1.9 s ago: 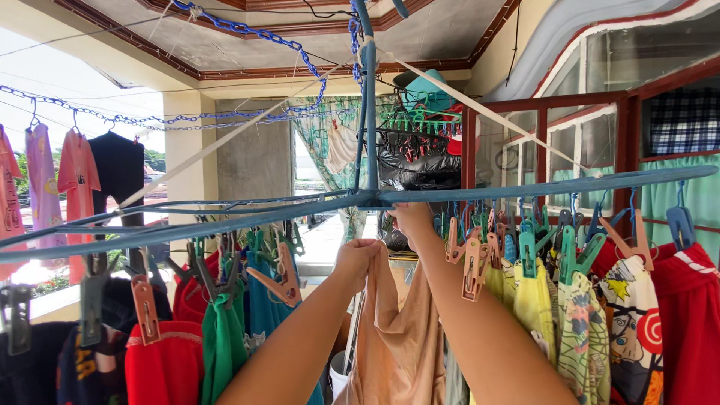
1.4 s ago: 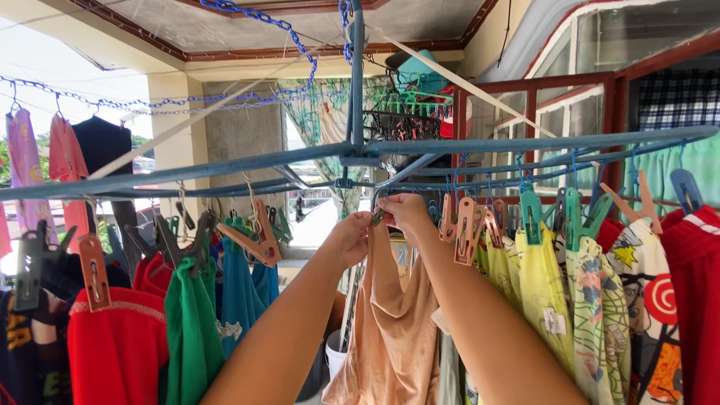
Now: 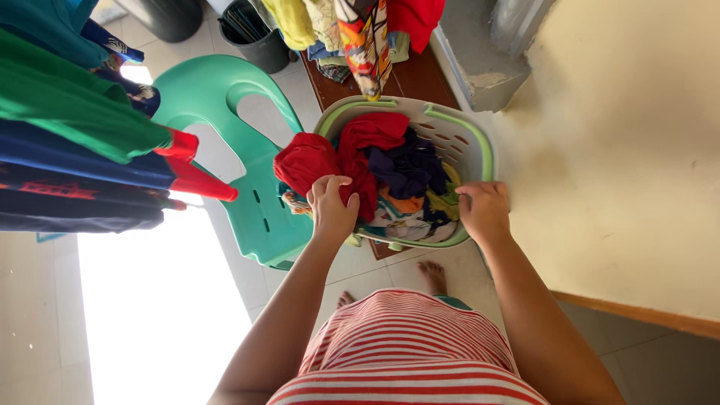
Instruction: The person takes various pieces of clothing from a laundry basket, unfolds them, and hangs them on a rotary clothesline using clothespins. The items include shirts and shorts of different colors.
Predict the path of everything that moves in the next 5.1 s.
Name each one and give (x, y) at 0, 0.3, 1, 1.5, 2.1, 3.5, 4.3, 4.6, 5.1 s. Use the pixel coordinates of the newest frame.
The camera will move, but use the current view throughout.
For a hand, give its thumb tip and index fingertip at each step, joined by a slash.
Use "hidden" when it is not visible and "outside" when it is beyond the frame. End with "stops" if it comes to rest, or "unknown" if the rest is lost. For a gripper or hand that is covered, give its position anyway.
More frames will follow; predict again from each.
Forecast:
red shirt with yellow print: (362, 152) (362, 152) (368, 149) (381, 159) (381, 159) (366, 231) (317, 308) (312, 314) (320, 313)
left hand: (358, 200)/(350, 183) (411, 181)/(397, 165) (379, 185)/(363, 180) (428, 197)/(417, 197) (390, 238)/(383, 234) (368, 259)/(358, 237) outside/(234, 386) outside/(220, 388) (241, 389)/(241, 376)
right hand: (463, 198)/(459, 192) (467, 200)/(461, 192) (464, 204)/(460, 192) (439, 205)/(427, 173) (419, 188)/(406, 179) (362, 325)/(342, 303) (341, 254)/(335, 259) (331, 252)/(327, 258) (334, 272)/(325, 279)

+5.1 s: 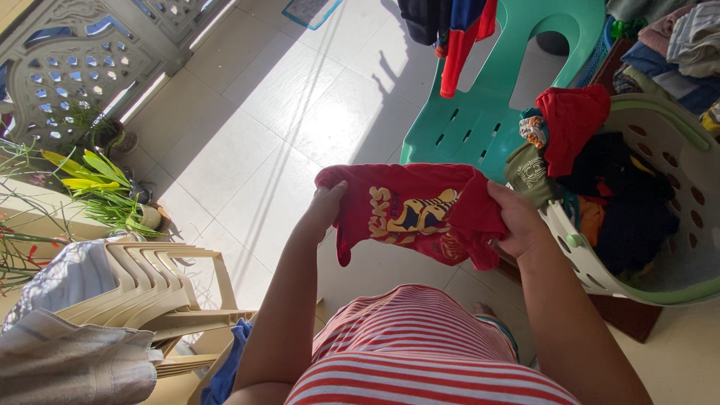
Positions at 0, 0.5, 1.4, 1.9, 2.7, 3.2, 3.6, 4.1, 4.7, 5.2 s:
red shirt with yellow print: (411, 211) (420, 230) (404, 226) (411, 242) (402, 226) (410, 233) (411, 220) (411, 283) (416, 226) (415, 208)
left hand: (348, 184)/(344, 181) (381, 190)/(382, 193) (354, 186)/(366, 188) (385, 209)/(394, 200) (335, 205)/(345, 200) (348, 221)/(356, 216) (322, 208)/(326, 194) (334, 265)/(334, 266) (333, 220)/(333, 216) (317, 144)/(323, 130)
right hand: (489, 183)/(471, 184) (413, 231)/(419, 209) (451, 215)/(456, 207) (424, 218)/(429, 203) (449, 211)/(445, 188) (456, 212)/(454, 206) (503, 213)/(499, 200) (494, 263)/(496, 260) (495, 243)/(500, 235) (528, 198)/(534, 193)

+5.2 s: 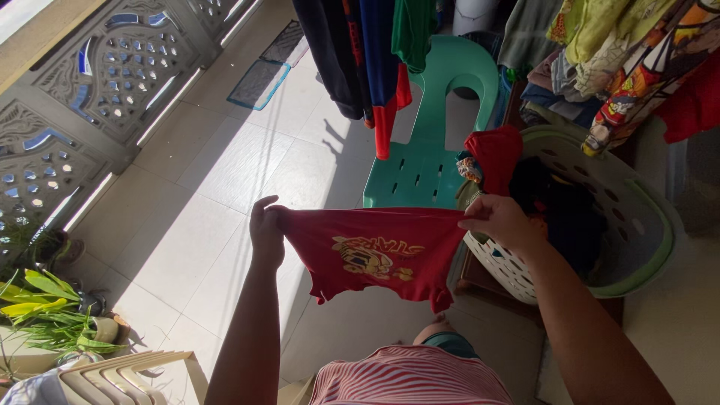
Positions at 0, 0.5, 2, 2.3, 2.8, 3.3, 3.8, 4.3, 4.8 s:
red shirt with yellow print: (377, 252) (646, 170) outside outside outside outside outside outside outside
left hand: (278, 212)/(282, 199) (556, 43)/(550, 31) outside outside outside outside outside outside outside
right hand: (461, 225)/(465, 220) (580, 46)/outside unknown

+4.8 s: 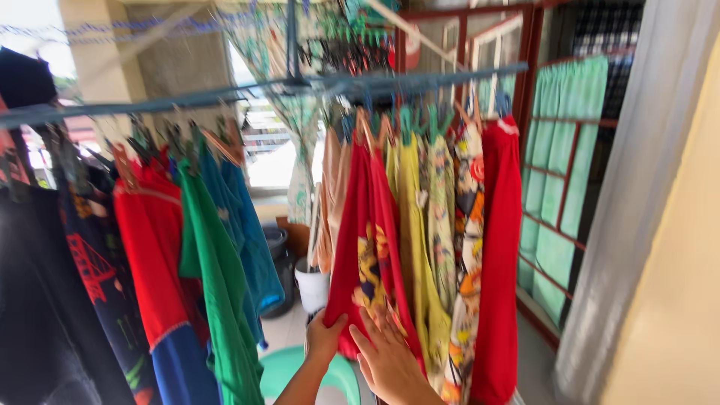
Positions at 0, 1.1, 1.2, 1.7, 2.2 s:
red shirt with yellow print: (369, 259) (363, 310) stops
left hand: (345, 317)/(340, 311) outside outside (457, 397)/(457, 388) outside
right hand: (357, 355)/(352, 325) outside outside outside outside

